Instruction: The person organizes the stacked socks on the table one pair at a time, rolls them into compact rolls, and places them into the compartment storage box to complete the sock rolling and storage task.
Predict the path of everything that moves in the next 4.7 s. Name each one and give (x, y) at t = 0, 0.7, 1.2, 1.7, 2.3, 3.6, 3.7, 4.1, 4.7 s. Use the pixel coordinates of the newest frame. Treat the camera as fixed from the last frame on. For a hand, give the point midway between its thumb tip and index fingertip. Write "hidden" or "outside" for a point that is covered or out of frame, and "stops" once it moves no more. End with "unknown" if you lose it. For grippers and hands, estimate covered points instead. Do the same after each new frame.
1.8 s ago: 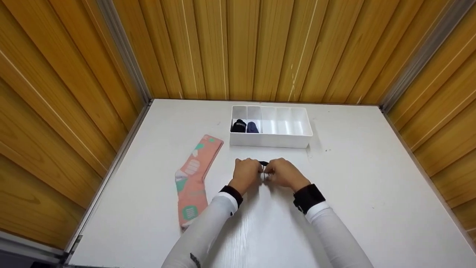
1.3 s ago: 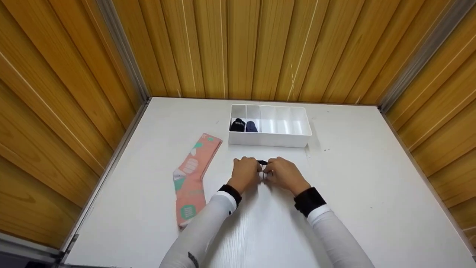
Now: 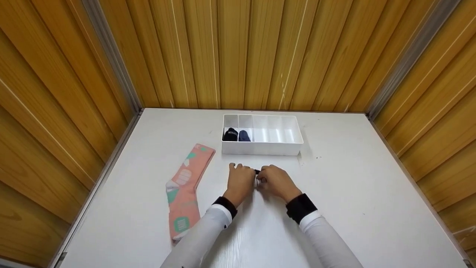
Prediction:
white socks with dark stripes: (257, 176) (256, 176) (256, 175) (255, 176) (254, 175) (251, 174) (251, 173) (251, 170) (271, 124)
left hand: (254, 179) (254, 180) (254, 178) (254, 178) (255, 177) (240, 143) (234, 140) (232, 145) (232, 145)
right hand: (261, 186) (262, 185) (262, 184) (261, 184) (262, 183) (262, 179) (262, 180) (261, 174) (279, 133)

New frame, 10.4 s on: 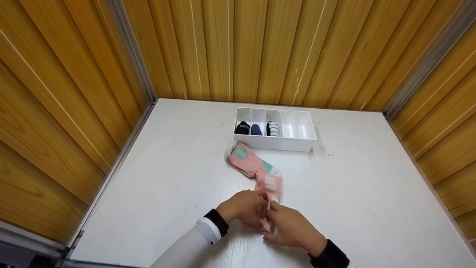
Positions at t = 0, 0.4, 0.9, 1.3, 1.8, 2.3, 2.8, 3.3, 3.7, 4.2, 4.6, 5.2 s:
left hand: (265, 226) (264, 226) (268, 220) (270, 219) (273, 218) (275, 212) (273, 211) (270, 213) (273, 212) stops
right hand: (268, 230) (271, 229) (279, 230) (282, 227) (281, 217) (280, 215) (280, 215) (280, 219) (279, 212) stops

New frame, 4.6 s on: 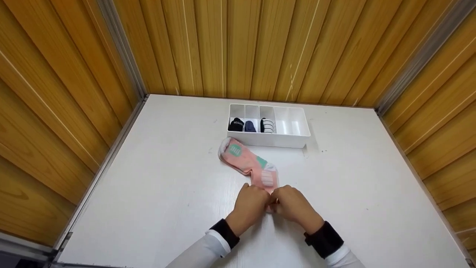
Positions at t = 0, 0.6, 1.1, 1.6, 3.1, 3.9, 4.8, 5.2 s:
left hand: (267, 205) (267, 207) (267, 206) (267, 202) (267, 199) (263, 198) (266, 203) (266, 195)

